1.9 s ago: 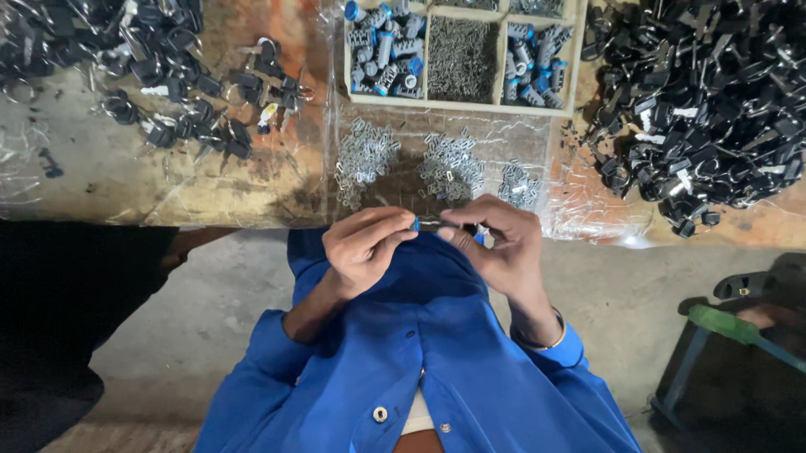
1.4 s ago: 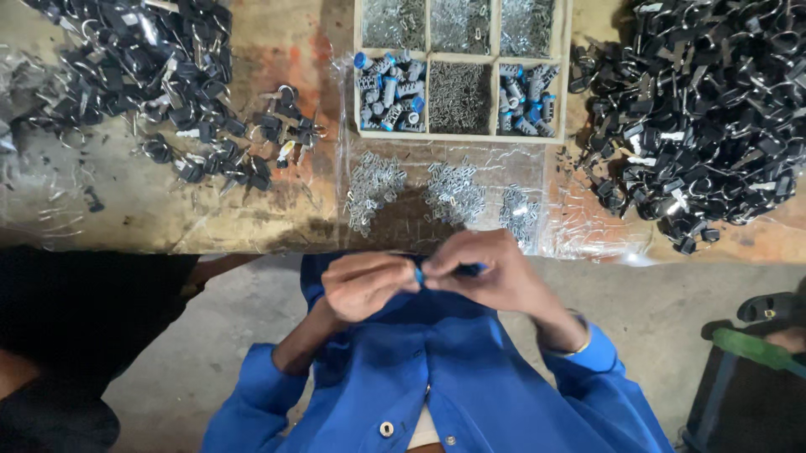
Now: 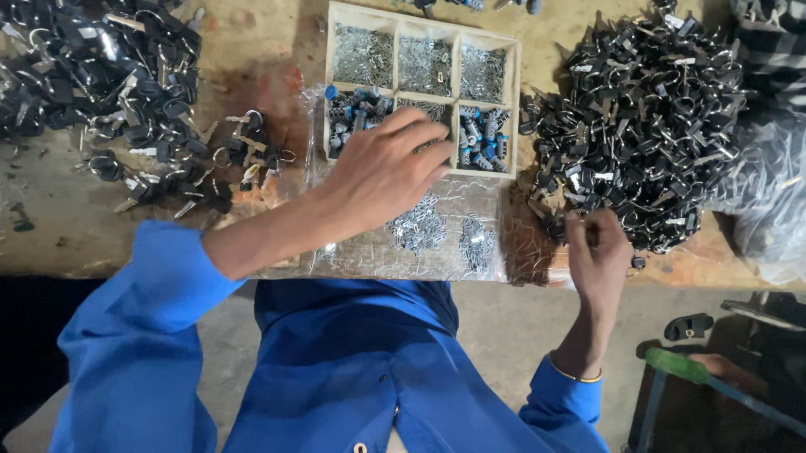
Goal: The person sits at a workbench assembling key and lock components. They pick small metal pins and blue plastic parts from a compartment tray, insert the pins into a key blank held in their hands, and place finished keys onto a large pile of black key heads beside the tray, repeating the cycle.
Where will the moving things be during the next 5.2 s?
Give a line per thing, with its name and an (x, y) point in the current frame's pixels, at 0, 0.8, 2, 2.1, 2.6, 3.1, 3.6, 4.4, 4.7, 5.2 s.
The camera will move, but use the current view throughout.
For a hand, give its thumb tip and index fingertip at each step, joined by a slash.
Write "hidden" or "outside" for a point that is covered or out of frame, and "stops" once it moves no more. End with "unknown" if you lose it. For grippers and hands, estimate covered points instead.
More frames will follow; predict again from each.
black-headed keys on a ring: (589, 234) (477, 193) (455, 184) stops
blue-capped metal lock cylinder: hidden (466, 111) (402, 136) (403, 139) (406, 139) (404, 146) (406, 145) (407, 140) (410, 145) (413, 149)
left hand: (445, 171)/(447, 151) (465, 120)/(470, 109) (399, 150)/(397, 126) (400, 152)/(398, 128) (401, 155)/(401, 134) (403, 157)/(397, 136) (402, 158)/(399, 137) (395, 151)/(399, 131) (396, 152)/(401, 132) (399, 156)/(398, 139)
right hand: (575, 219)/(578, 229) (472, 195)/(477, 181) (421, 139)/(423, 131) (421, 142)/(421, 132) (438, 128)/(438, 110) (419, 146)/(411, 139) (420, 147)/(417, 137) (431, 133)/(440, 130) (429, 126)/(438, 125) (423, 135)/(433, 131)

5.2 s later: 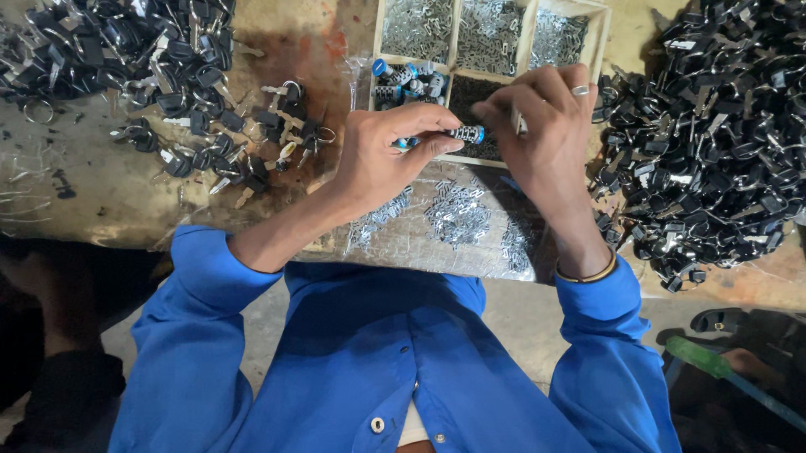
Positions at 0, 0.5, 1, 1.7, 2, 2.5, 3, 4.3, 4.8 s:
blue-capped metal lock cylinder: (469, 133) (468, 132) (466, 133) (467, 133) (465, 133) (461, 132) (462, 134) (459, 127) (385, 206)
left hand: (452, 141)/(453, 121) (451, 138)/(454, 118) (453, 142)/(454, 123) (452, 144)/(454, 125) (454, 145)/(453, 127) (451, 142)/(450, 125) (450, 145)/(451, 130) (447, 135)/(443, 119) (374, 218)/(360, 204)
right hand: (480, 114)/(493, 110) (487, 109)/(502, 110) (471, 124)/(470, 121) (478, 120)/(474, 119) (478, 122)/(470, 118) (473, 134)/(463, 118) (474, 138)/(468, 122) (520, 207)/(528, 189) (411, 276)/(428, 264)

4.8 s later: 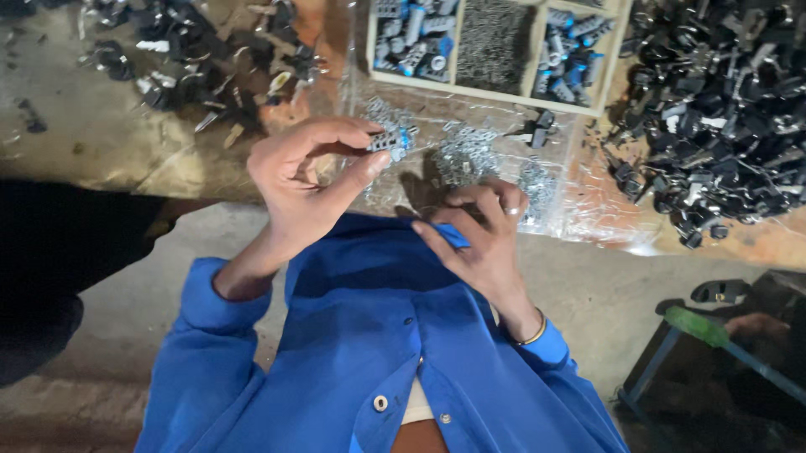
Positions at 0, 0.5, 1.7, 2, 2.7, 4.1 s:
blue-capped metal lock cylinder: (390, 140) (353, 199) (424, 219) (422, 218) (417, 218) (428, 218)
left hand: (378, 154)/(362, 136) (349, 212)/(338, 190) (414, 232)/(413, 219) (414, 232)/(409, 215) (410, 231)/(404, 215) (412, 232)/(416, 220)
right hand: (417, 227)/(435, 212) (391, 221)/(419, 172) (432, 237)/(436, 224) (501, 216)/(515, 198) (488, 237)/(498, 233) (434, 233)/(446, 224)

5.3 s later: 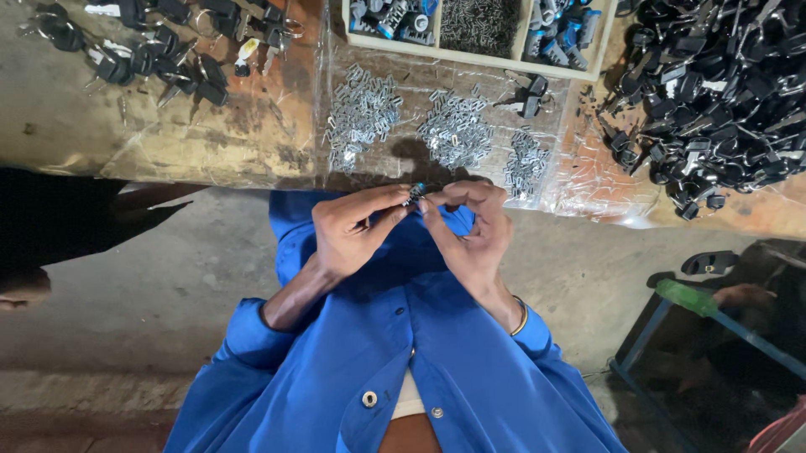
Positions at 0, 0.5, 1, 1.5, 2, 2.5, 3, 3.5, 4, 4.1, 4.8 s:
left hand: (404, 210)/(401, 190) (391, 204)/(384, 186) (394, 207)/(386, 188) (397, 203)/(391, 185) (399, 207)/(393, 191) (396, 207)/(390, 190) (397, 205)/(391, 189) (397, 206)/(396, 189) (407, 210)/(407, 200) (414, 217)/(412, 203) (409, 205)/(405, 188)
right hand: (425, 206)/(449, 194) (420, 203)/(435, 173) (435, 209)/(440, 192) (417, 207)/(423, 201) (451, 204)/(451, 185) (470, 212)/(515, 175) (471, 218)/(479, 216) (415, 208)/(422, 198) (420, 217)/(435, 211) (431, 217)/(444, 202) (466, 213)/(470, 208)

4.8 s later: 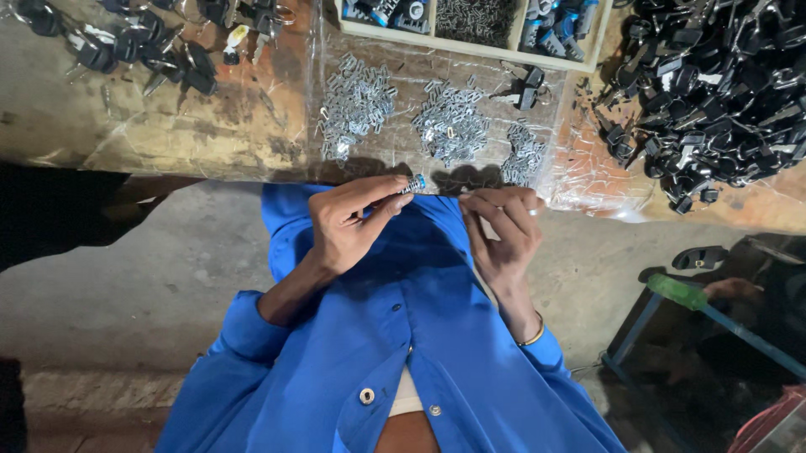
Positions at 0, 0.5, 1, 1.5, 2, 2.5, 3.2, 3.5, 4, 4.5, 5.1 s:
black-headed keys on a ring: (526, 87) (526, 87) (526, 87) (550, 195) (442, 192) outside hidden hidden hidden hidden hidden
blue-capped metal lock cylinder: (413, 185) (416, 184) (420, 205) (413, 191) (410, 193) hidden hidden hidden hidden hidden hidden
black-headed keys on a ring: hidden hidden hidden hidden hidden hidden (666, 90) (615, 103) (552, 79) (542, 77) (542, 77)
left hand: (405, 199)/(401, 181) (401, 200)/(404, 186) (409, 212)/(419, 198) (403, 191)/(411, 177) (406, 196)/(404, 181) (427, 221)/(414, 198) (499, 62)/(508, 30) (516, 3)/outside outside outside outside
right hand: (462, 207)/(466, 202) (420, 206)/(432, 194) (426, 216)/(432, 196) (544, 165)/(567, 149) (421, 204)/(428, 191) outside (670, 72)/(684, 79) (615, 107)/(630, 116) (546, 95)/(565, 75) (539, 56)/(550, 29) outside

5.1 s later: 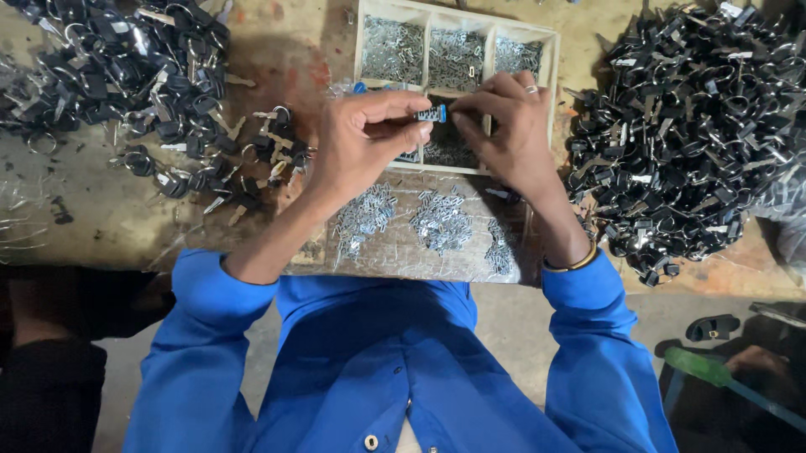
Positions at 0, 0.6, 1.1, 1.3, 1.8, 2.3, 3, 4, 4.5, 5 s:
blue-capped metal lock cylinder: (431, 115) (435, 125) (434, 129) (434, 130) (433, 135) (439, 129) (434, 137) (443, 135) (435, 134) (436, 137)
left hand: (424, 131)/(426, 103) (429, 142)/(427, 118) (430, 141)/(429, 119) (431, 144)/(428, 122) (434, 145)/(431, 126) (430, 144)/(430, 123) (433, 147)/(432, 130) (430, 143)/(436, 120) (431, 144)/(430, 125) (435, 146)/(429, 133)
right hand: (456, 121)/(458, 110) (456, 123)/(455, 120) (449, 128)/(445, 121) (449, 130)/(445, 122) (444, 133)/(440, 124) (456, 135)/(462, 125) (442, 138)/(442, 128) (466, 119)/(475, 112) (449, 131)/(444, 126) (448, 133)/(442, 126)

